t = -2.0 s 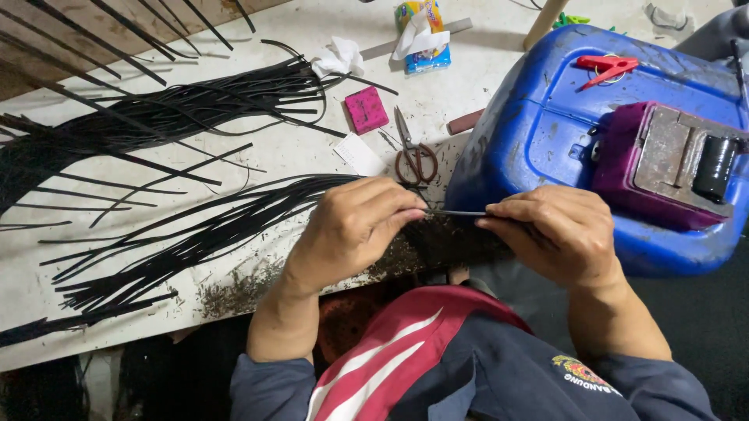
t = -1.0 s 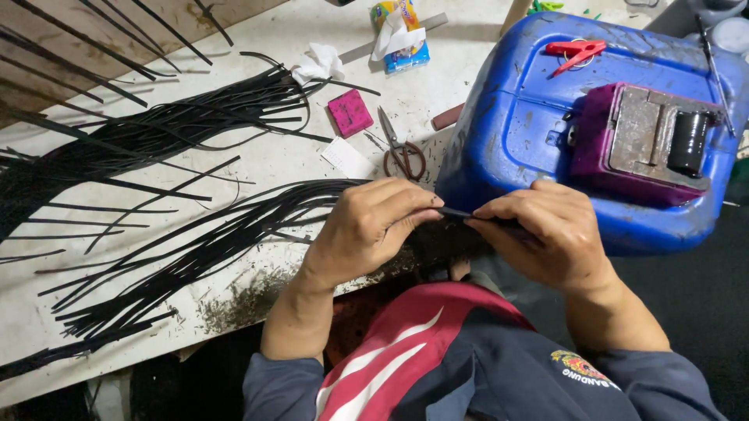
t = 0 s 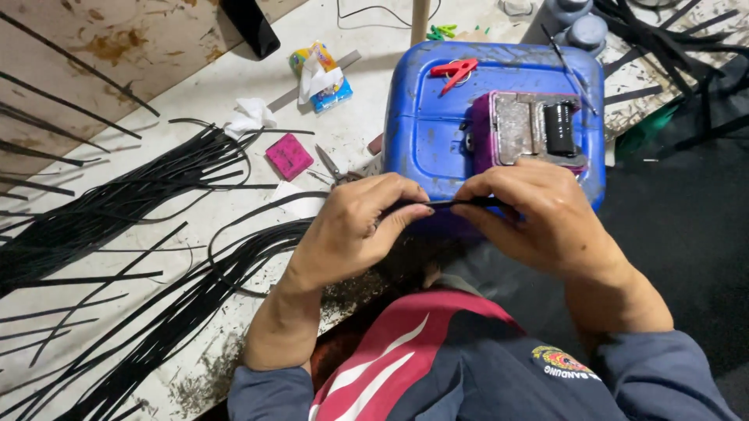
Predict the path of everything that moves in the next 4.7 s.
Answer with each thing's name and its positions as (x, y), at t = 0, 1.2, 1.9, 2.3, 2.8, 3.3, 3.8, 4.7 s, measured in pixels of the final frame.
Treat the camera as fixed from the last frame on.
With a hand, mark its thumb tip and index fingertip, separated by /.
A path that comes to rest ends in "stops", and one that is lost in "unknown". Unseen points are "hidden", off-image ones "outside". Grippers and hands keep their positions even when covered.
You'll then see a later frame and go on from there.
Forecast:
long thin black leather strip: (440, 203) (508, 125) (521, 128) (544, 130) (553, 134) (557, 135) stops
left hand: (425, 212)/(421, 199) (475, 126)/(479, 120) (489, 133)/(497, 128) (514, 137)/(525, 131) (527, 142)/(539, 137) (529, 140)/(537, 140) (531, 140)/(533, 143) (530, 142)/(532, 144)
right hand: (460, 208)/(466, 197) (569, 128)/(556, 126) (586, 138)/(570, 132) (592, 139)/(584, 136) (584, 138)/(570, 135) (595, 146)/(573, 138) (600, 142)/(577, 139) (600, 143)/(581, 140)

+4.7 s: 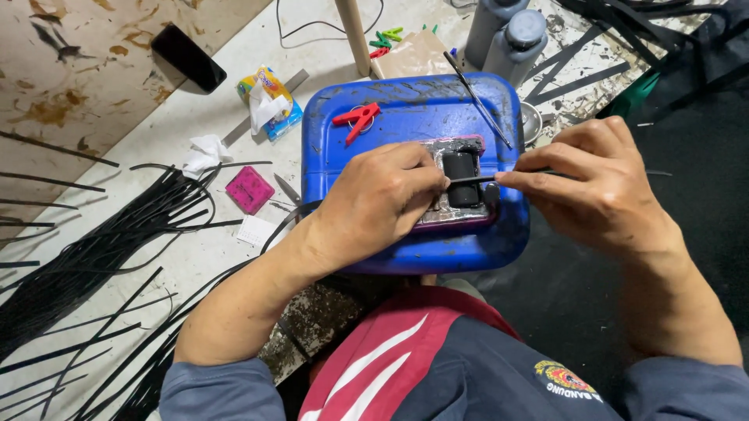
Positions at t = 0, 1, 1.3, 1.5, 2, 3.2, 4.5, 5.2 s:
right hand: (512, 180)/(493, 177) (503, 184)/(486, 177) (505, 184)/(486, 177) (491, 187)/(471, 181) (488, 188)/(465, 176) (493, 185)/(479, 179) (493, 180)/(479, 177) (500, 179)/(483, 179)

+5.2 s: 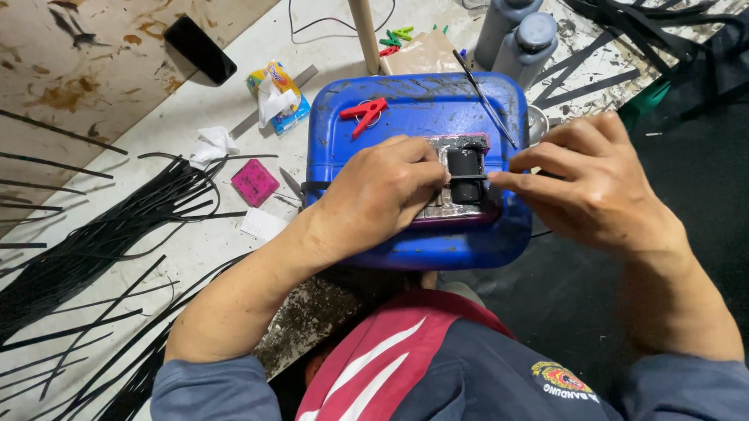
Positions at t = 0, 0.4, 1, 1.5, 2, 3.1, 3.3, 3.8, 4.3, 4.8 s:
right hand: (504, 179)/(487, 177) (496, 182)/(481, 176) (495, 183)/(478, 175) (484, 183)/(464, 175) (482, 184)/(466, 175) (507, 179)/(492, 175) (493, 181)/(473, 176) (502, 184)/(482, 177) (509, 178)/(490, 175) (496, 180)/(471, 174)

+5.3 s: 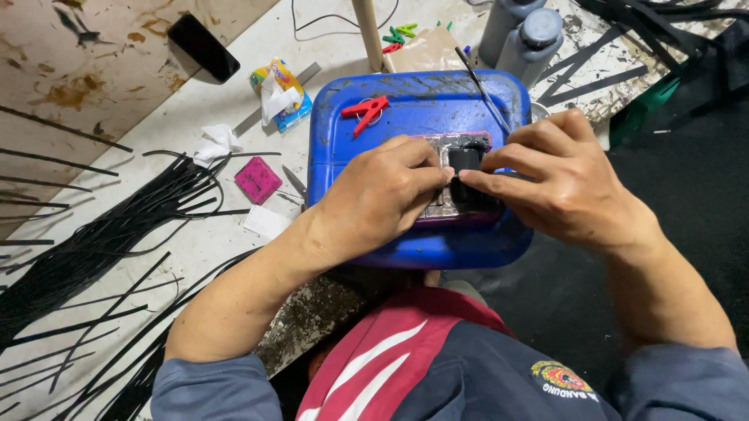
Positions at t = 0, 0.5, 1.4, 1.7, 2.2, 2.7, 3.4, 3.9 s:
long thin black leather strip: (456, 175) (468, 174) (463, 174) (475, 174) (503, 172) (519, 182) (494, 335) outside
left hand: (441, 185)/(452, 178) (440, 186)/(451, 178) (431, 189)/(447, 178) (436, 189)/(457, 174) (462, 182)/(487, 168) (485, 201)/(480, 201) (483, 353)/(481, 357) outside
right hand: (490, 182)/(463, 174) (501, 177)/(480, 170) (503, 176)/(476, 171) (514, 173)/(489, 171) (547, 164)/(519, 168) (579, 187)/(544, 182) (532, 346)/(517, 349) outside

